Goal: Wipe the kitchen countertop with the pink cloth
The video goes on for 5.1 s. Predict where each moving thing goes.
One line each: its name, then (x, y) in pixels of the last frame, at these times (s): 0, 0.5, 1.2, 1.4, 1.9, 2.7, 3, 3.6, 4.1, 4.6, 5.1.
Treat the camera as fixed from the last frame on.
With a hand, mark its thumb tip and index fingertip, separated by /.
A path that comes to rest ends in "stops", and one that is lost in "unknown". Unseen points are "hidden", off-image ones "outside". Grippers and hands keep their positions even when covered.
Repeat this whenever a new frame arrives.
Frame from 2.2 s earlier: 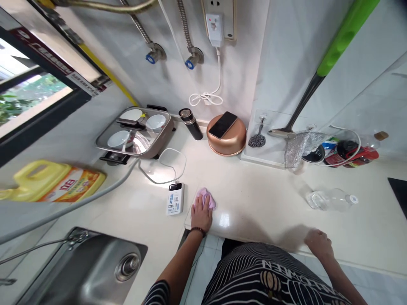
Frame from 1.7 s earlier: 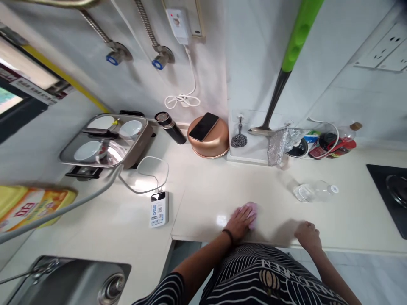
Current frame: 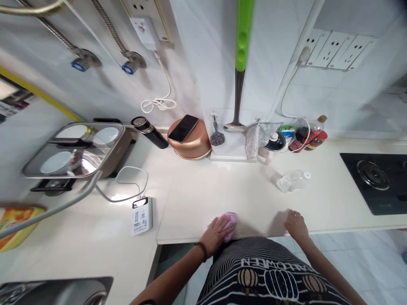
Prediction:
pink cloth: (229, 223) (268, 182) (206, 176) (232, 187) (210, 198) (177, 210) (230, 204) (189, 182) (247, 170) (268, 192) (238, 181)
clear plastic bottle: (293, 180) (293, 180) (293, 180) (293, 180) (294, 182) (247, 202) (282, 192) (292, 191) stops
left hand: (223, 235)/(234, 226) (266, 190)/(272, 182) (212, 181)/(208, 173) (235, 197)/(236, 186) (211, 208)/(212, 195) (184, 215)/(178, 206) (232, 218)/(234, 205) (197, 186)/(191, 179) (249, 177)/(250, 168) (266, 201)/(273, 193) (237, 192)/(242, 183)
right hand: (288, 223)/(289, 212) (289, 226)/(289, 212) (289, 222)/(288, 210) (290, 212)/(297, 202) (288, 184)/(304, 176) (257, 208)/(249, 192) (278, 197)/(288, 183) (292, 222)/(297, 211) stops

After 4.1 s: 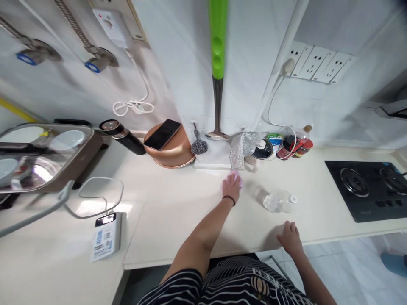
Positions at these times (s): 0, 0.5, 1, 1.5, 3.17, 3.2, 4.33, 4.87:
pink cloth: (235, 179) (256, 203) (225, 192) (214, 207) (187, 205) (179, 201) (164, 176) (199, 188)
left hand: (237, 187)/(238, 177) (253, 213)/(261, 203) (223, 203)/(228, 193) (214, 219)/(218, 208) (190, 215)/(190, 201) (184, 212)/(183, 199) (168, 180)/(166, 172) (200, 197)/(202, 186)

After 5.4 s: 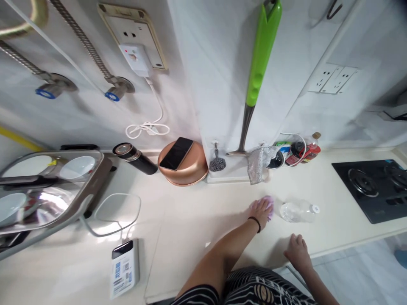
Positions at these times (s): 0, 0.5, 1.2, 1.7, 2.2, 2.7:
pink cloth: (267, 206) (262, 186) (232, 213) (204, 230) (199, 242) (171, 254)
clear plastic bottle: (298, 212) (298, 212) (298, 212) (298, 212) (298, 205) (241, 223)
left hand: (268, 216)/(272, 205) (264, 193)/(266, 183) (232, 227)/(235, 214) (209, 241)/(207, 226) (204, 255)/(202, 238) (181, 260)/(173, 247)

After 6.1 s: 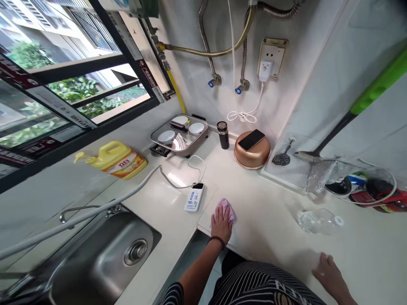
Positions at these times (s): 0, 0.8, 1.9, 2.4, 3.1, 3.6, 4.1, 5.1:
pink cloth: (226, 210) (262, 229) hidden (325, 250) (289, 256) (334, 247) (327, 240) (361, 283)
left hand: (229, 221)/(228, 207) (265, 243)/(262, 223) (232, 218)/(227, 205) stops
right hand: (314, 269)/(315, 255) (304, 261)/(306, 250) unknown

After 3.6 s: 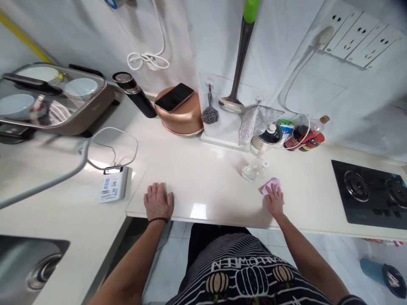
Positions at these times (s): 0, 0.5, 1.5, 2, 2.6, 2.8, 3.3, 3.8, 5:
pink cloth: (272, 188) (267, 185) (287, 206) (293, 173) (268, 192) (288, 199) (289, 195) (287, 192) (249, 165)
clear plastic bottle: (254, 170) (254, 170) (254, 170) (254, 170) (254, 170) (254, 170) (252, 165) (242, 183) (215, 152)
left hand: (171, 193)/(162, 183) (170, 193)/(162, 184) (171, 193)/(163, 183) (171, 193)/(163, 183) (170, 193)/(162, 183) (201, 190)/(191, 179) (255, 173)/(245, 158) (241, 192)/(244, 175) (182, 195)/(178, 185)
right hand: (269, 196)/(266, 187) (264, 193)/(262, 184) (281, 210)/(283, 201) (287, 175)/(290, 170) (266, 201)/(264, 192) (282, 206)/(281, 197) (282, 196)/(284, 190) (282, 196)/(284, 189) (246, 173)/(245, 165)

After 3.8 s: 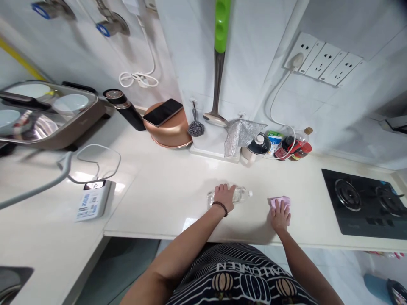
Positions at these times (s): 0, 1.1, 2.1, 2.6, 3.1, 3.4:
pink cloth: (279, 204) (240, 177) (245, 179) (245, 188) (258, 196) (217, 209)
clear plastic bottle: (230, 196) (203, 165) stops
left hand: (230, 205)/(234, 188) (168, 211)/(164, 200) stops
right hand: (273, 208)/(276, 201) (236, 185)/(235, 176) (240, 184)/(242, 176) (241, 198)/(241, 189) (251, 202)/(254, 193) (212, 226)/(206, 213)

